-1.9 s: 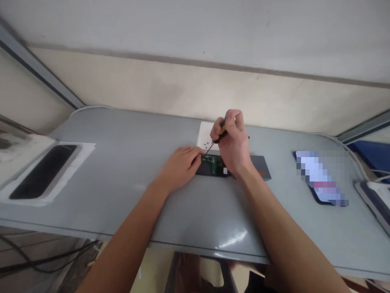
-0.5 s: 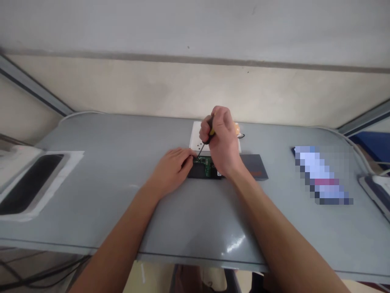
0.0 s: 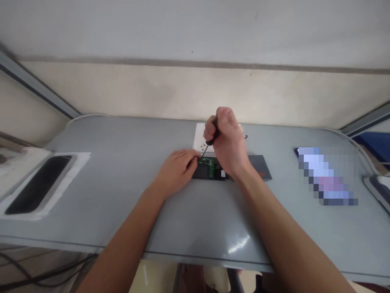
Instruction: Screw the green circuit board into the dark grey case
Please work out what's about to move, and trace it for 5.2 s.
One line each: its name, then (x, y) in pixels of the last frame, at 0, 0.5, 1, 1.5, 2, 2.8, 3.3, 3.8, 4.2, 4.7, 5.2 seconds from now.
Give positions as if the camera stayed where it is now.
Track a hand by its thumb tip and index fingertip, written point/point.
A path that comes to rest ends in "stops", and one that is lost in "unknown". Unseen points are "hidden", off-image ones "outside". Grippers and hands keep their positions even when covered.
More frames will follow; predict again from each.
right hand: (226, 105)/(216, 117) (228, 104)/(223, 118) (230, 106)/(226, 119) (228, 108)/(225, 118) (231, 107)/(222, 115) (236, 106)/(221, 120) (235, 107)/(218, 121) stops

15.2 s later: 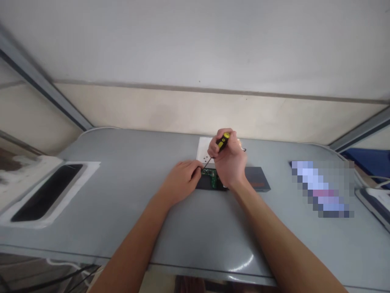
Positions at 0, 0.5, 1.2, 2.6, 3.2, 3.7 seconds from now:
black and yellow screwdriver: (216, 151) (218, 151) (219, 149) (218, 150) (228, 145) (275, 140)
left hand: (199, 169)/(204, 171) (199, 169)/(204, 171) (199, 169)/(204, 170) (199, 169)/(204, 171) (204, 168)/(204, 171) (224, 152)/(220, 156)
right hand: (233, 127)/(222, 139) (234, 126)/(223, 140) (237, 125)/(225, 138) (235, 126)/(222, 140) (269, 113)/(239, 133) (316, 114)/(283, 128)

